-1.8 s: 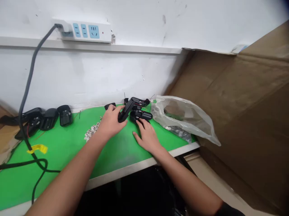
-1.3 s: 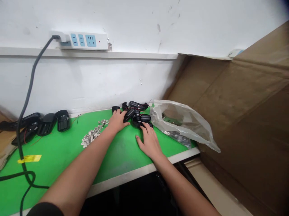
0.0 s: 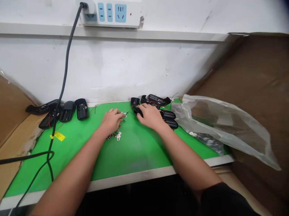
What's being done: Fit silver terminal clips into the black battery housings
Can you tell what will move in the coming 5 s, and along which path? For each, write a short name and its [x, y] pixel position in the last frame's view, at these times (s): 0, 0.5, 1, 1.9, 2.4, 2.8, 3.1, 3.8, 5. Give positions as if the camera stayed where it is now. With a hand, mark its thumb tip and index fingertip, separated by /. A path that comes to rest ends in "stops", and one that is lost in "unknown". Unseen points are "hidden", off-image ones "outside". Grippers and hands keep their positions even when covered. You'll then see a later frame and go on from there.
black battery housing: [137, 104] [137, 104] [137, 105] [131, 104] [131, 102] [142, 105] [146, 106] [144, 109] [142, 116]
silver terminal clip: hidden hidden hidden [119, 113] [123, 112] [123, 112] [124, 113] [126, 117] [125, 117]
left hand: [121, 119]/[124, 116] [122, 117]/[124, 118] [118, 115]/[122, 113] [121, 112]/[120, 110] [126, 112]/[121, 111] [126, 112]/[121, 111] [128, 113]/[124, 112] [129, 117]/[122, 119] [129, 116]/[123, 116]
right hand: [138, 113]/[136, 107] [138, 113]/[135, 109] [137, 112]/[136, 109] [143, 102]/[143, 105] [136, 110]/[131, 108] [130, 119]/[133, 110] [133, 116]/[137, 101] [130, 121]/[132, 102] [125, 124]/[125, 115]

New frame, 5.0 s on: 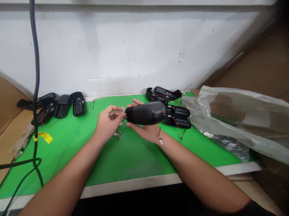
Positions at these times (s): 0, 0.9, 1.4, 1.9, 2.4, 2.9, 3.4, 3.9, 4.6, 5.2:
silver terminal clip: [125, 114] [126, 115] [127, 116] [127, 117] [126, 121] [127, 120] hidden hidden hidden hidden
left hand: [130, 113]/[123, 112] [130, 116]/[123, 115] [131, 116]/[123, 114] [130, 115]/[126, 112] [129, 120]/[121, 118] [130, 119]/[126, 116] [131, 123]/[124, 117] [132, 126]/[122, 118] [130, 123]/[125, 117] [129, 125]/[122, 119]
right hand: [126, 123]/[125, 112] [125, 126]/[125, 107] [125, 126]/[125, 112] [129, 125]/[134, 100] [129, 132]/[133, 106] [129, 130]/[134, 105] [130, 131]/[136, 104] [128, 132]/[134, 108] [130, 133]/[136, 106] [138, 124]/[133, 110]

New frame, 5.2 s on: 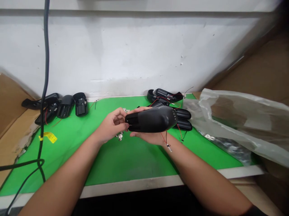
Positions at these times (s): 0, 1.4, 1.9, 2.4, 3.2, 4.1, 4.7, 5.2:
black battery housing: hidden [150, 110] [150, 110] [150, 110] [148, 102] [143, 106] [143, 109] [145, 106]
silver terminal clip: hidden hidden hidden hidden [123, 114] [127, 119] stops
left hand: [131, 126]/[124, 120] [118, 121]/[120, 124] [118, 122]/[120, 124] [119, 117]/[122, 120] [125, 111]/[120, 112] [132, 115]/[125, 118] [132, 114]/[124, 118] [131, 114]/[126, 112]

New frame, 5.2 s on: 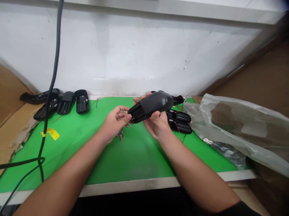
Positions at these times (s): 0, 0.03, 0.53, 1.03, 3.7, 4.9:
black battery housing: [179, 127] [179, 127] [179, 127] [179, 127] [179, 127] [171, 128]
left hand: [136, 114]/[129, 112] [136, 115]/[129, 112] [138, 120]/[129, 113] [136, 120]/[129, 116] [121, 117]/[123, 117] [124, 122]/[126, 121]
right hand: [157, 112]/[148, 95] [158, 111]/[148, 94] [162, 109]/[149, 95] [163, 114]/[148, 96] unknown

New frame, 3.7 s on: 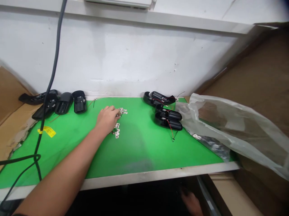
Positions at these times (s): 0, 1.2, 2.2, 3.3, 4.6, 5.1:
black battery housing: [168, 123] [163, 125] [143, 106] [153, 111] [156, 114] [156, 112]
silver terminal clip: hidden hidden [122, 115] [135, 121] [136, 122] [138, 124]
left hand: [117, 117]/[119, 117] [120, 121]/[122, 120] [124, 115]/[120, 115] [138, 121]/[132, 123] [139, 121]/[131, 123] [143, 123]/[135, 119]

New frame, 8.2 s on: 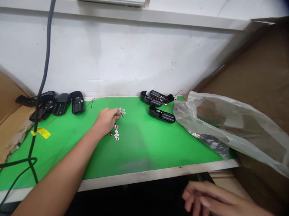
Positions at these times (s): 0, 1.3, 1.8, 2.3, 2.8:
right hand: [193, 194]/[182, 199] [123, 119]/[122, 118] [123, 117]/[122, 117] [122, 120]/[122, 115] [123, 119]/[121, 115]

